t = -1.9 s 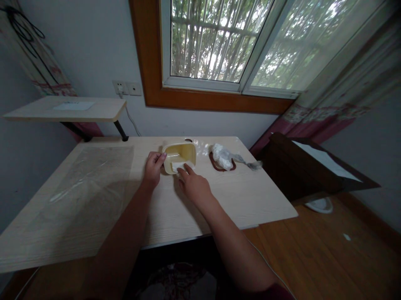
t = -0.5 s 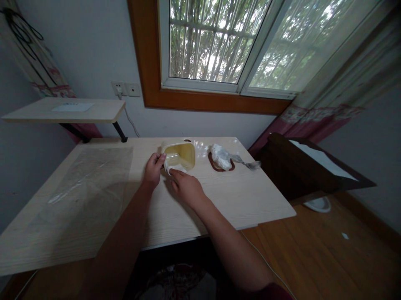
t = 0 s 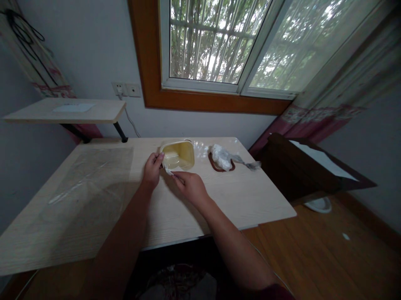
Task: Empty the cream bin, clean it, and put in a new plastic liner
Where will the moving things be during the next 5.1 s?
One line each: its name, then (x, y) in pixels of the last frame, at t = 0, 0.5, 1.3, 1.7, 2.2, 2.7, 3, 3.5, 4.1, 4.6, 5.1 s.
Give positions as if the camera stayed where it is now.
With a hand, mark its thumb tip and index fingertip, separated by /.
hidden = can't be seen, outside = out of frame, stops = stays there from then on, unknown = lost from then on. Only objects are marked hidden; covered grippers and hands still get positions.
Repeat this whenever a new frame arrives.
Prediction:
white folded wipe: (169, 171) (197, 170) (220, 175) (223, 177) stops
left hand: (163, 154)/(162, 160) (157, 152)/(157, 159) (153, 151)/(154, 158) (155, 148)/(155, 157) (156, 148)/(155, 156) (160, 163)/(158, 154) (157, 166)/(159, 158) (159, 168)/(163, 160) (158, 167)/(159, 158) (117, 187)/(119, 178) (118, 198)/(119, 182)
right hand: (173, 178)/(169, 174) (205, 167)/(201, 169) (220, 182)/(218, 180) (213, 177)/(209, 173) (186, 166)/(186, 154) (184, 168)/(184, 155) (184, 171)/(182, 157) (184, 172)/(182, 158) (185, 172)/(185, 158) (190, 173)/(187, 161) (189, 173)/(185, 163)

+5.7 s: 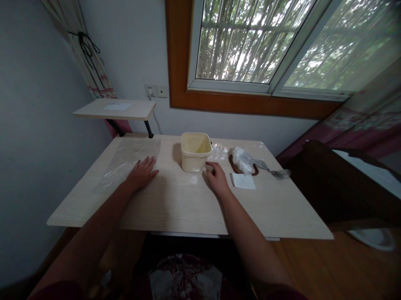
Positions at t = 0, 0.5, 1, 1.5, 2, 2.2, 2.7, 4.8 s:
clear plastic liner bag: (127, 167) (128, 165) (129, 168) (129, 168) (130, 167) (134, 166) (138, 169) hidden
left hand: (157, 171)/(157, 161) (145, 177)/(146, 172) (134, 189)/(138, 187) (140, 186)/(141, 185) (136, 188)/(136, 187) (141, 182)/(141, 183) (157, 171)/(156, 174) unknown
right hand: (208, 172)/(205, 163) (209, 171)/(205, 163) (209, 171)/(205, 164) (209, 172)/(205, 164) (209, 172)/(205, 164) (209, 172)/(205, 164) (211, 171)/(208, 163) (206, 170)/(205, 178)

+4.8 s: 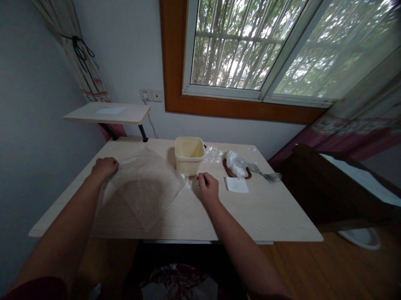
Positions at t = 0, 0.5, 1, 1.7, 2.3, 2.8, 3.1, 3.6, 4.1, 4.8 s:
clear plastic liner bag: hidden (113, 163) (141, 152) (138, 180) (141, 181) (144, 179) (150, 180) (153, 178) stops
right hand: (200, 175)/(198, 182) (199, 174)/(198, 182) (197, 176)/(196, 183) (181, 190)/(175, 181) (182, 191)/(172, 182) (184, 189)/(174, 181) (186, 188)/(177, 181) (187, 186)/(178, 178) (179, 193)/(174, 184) (180, 189)/(177, 187)

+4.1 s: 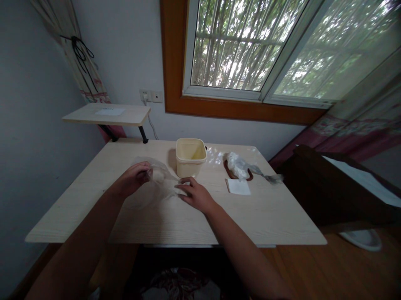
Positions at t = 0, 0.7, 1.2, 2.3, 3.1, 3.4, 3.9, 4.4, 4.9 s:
clear plastic liner bag: (155, 182) (157, 181) (162, 181) (157, 187) (141, 144) (147, 126) (172, 153) (168, 149) (188, 147)
left hand: (151, 170)/(147, 171) (149, 170)/(147, 172) (149, 169)/(152, 174) (176, 190)/(181, 183) (150, 137)/(149, 138) (152, 107)/(157, 109) (197, 147)/(197, 145) (196, 155)/(198, 155) (187, 147)/(190, 142)
right hand: (180, 197)/(176, 187) (181, 192)/(178, 190) (185, 190)/(179, 187) (182, 195)/(175, 191) (206, 182)/(201, 178) (212, 179)/(209, 176) (214, 167)/(221, 157) (202, 155)/(197, 143) (214, 145)/(214, 148)

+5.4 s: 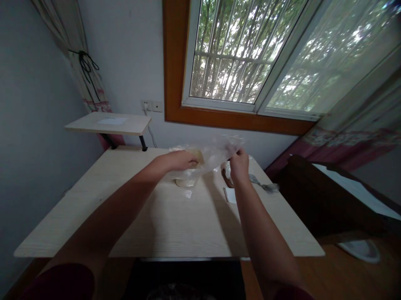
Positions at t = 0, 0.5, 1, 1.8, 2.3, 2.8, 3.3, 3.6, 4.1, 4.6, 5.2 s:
clear plastic liner bag: (200, 161) (197, 158) (191, 157) (199, 159) (196, 158) (194, 159) (199, 157) (197, 156) (191, 157) (191, 156) (190, 154)
left hand: (195, 165)/(198, 166) (195, 163)/(197, 166) (165, 151)/(171, 151) unknown
right hand: (227, 146)/(225, 147) (208, 151)/(207, 152) (203, 154)/(205, 153) (206, 151)/(206, 147) (207, 152)/(208, 149) (208, 153)/(210, 151) (208, 152)/(209, 149) (203, 153)/(205, 151) (197, 158)/(196, 156) (194, 153)/(196, 153) (189, 164)/(192, 151)

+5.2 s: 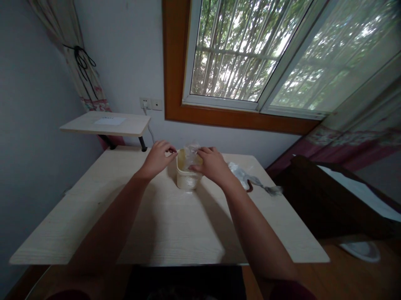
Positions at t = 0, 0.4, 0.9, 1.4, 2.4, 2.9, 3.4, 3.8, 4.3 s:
clear plastic liner bag: (191, 157) (189, 159) (190, 160) (191, 160) (192, 164) (192, 168) (191, 167) (193, 166) (192, 171)
left hand: (177, 154)/(176, 153) (176, 157)/(184, 152) (172, 155)/(176, 156) (171, 154)/(173, 154) (174, 167)/(177, 167) (167, 175)/(174, 176) (170, 169)/(173, 163) (181, 163)/(178, 153) (180, 168)/(177, 168)
right hand: (190, 167)/(193, 154) (187, 166)/(190, 157) (208, 156)/(205, 157) (215, 161)/(213, 160) (213, 173)/(206, 171) (213, 178)/(207, 178) (211, 173)/(208, 170) (208, 167)/(206, 164) (209, 174)/(205, 171)

